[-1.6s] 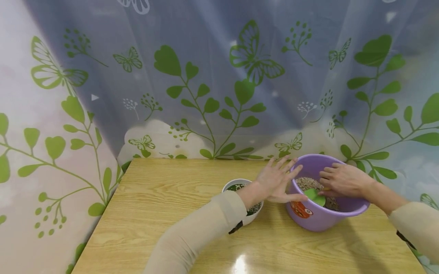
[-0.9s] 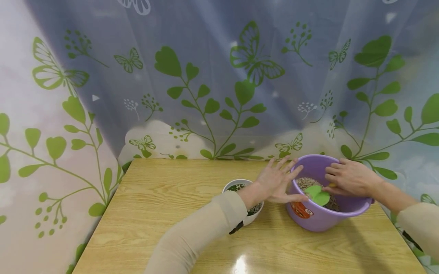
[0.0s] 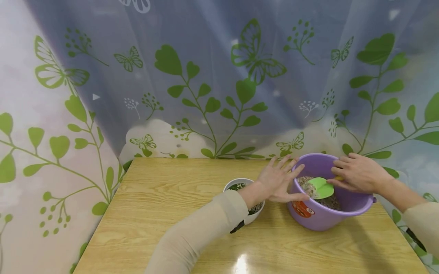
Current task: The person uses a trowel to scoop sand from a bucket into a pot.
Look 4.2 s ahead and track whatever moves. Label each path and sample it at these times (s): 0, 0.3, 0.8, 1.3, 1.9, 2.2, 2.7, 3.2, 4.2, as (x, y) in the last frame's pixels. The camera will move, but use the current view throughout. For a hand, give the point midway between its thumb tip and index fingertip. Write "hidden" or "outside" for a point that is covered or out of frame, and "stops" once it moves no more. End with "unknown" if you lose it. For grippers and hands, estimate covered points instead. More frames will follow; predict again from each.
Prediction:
green trowel with yellow handle: (324, 187) (326, 185) (327, 184) (327, 184) (330, 182) (330, 181) (330, 179) (319, 178) (297, 181)
right hand: (327, 179) (330, 178) (330, 178) (332, 177) (335, 176) (335, 174) (337, 173) (327, 171) (305, 173)

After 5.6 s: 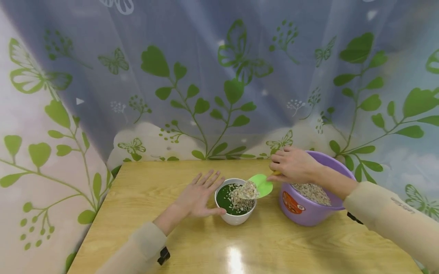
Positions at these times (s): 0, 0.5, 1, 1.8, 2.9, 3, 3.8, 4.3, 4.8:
green trowel with yellow handle: (263, 185) (257, 185) (250, 185) (242, 184) (243, 179) (244, 179) (250, 176) (254, 175) (257, 175)
right hand: (271, 174) (264, 175) (257, 175) (250, 174) (249, 169) (251, 169) (256, 167) (258, 165) (262, 165)

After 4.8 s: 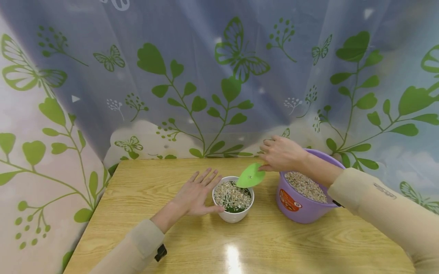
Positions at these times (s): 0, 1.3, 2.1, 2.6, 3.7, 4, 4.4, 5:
green trowel with yellow handle: (254, 174) (277, 173) (298, 172) (309, 171) (314, 171) (313, 170) (308, 168) (309, 166)
left hand: (223, 188) (223, 189) (233, 186) (253, 184) (284, 174) (287, 174) (288, 172) unknown
right hand: (260, 164) (288, 168) (311, 169) (320, 168) (323, 165) (320, 162) (314, 159) (311, 155)

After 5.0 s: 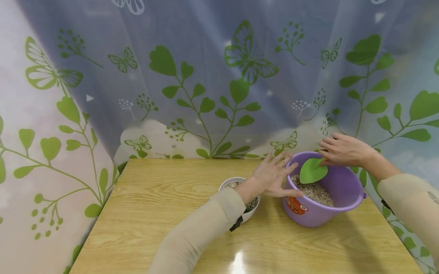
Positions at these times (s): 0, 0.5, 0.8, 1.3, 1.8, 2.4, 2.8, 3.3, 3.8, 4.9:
green trowel with yellow handle: (316, 169) (314, 170) (314, 175) (312, 177) (310, 184) (309, 190) (309, 192) (312, 193) (315, 193) (317, 185)
right hand: (318, 158) (315, 159) (313, 165) (312, 167) (308, 174) (306, 180) (306, 181) (309, 184) (314, 185) (320, 177)

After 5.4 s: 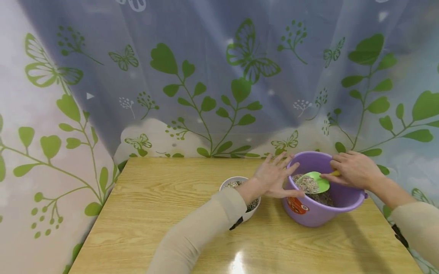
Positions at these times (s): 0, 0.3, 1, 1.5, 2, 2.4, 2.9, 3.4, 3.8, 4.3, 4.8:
green trowel with yellow handle: (320, 181) (319, 180) (319, 177) (320, 174) (319, 175) (310, 175) (297, 178) (280, 183) (272, 186) (263, 186) (259, 186)
right hand: (323, 175) (324, 174) (326, 172) (326, 171) (326, 170) (319, 171) (305, 172) (287, 173) (279, 177) (271, 179) (268, 178)

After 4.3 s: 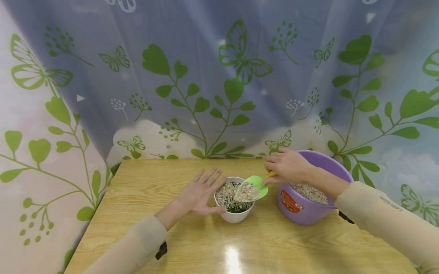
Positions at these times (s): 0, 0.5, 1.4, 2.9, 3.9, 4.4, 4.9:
right hand: (266, 178) (262, 178) (258, 175) (256, 176) (259, 173) (261, 169) (265, 167)

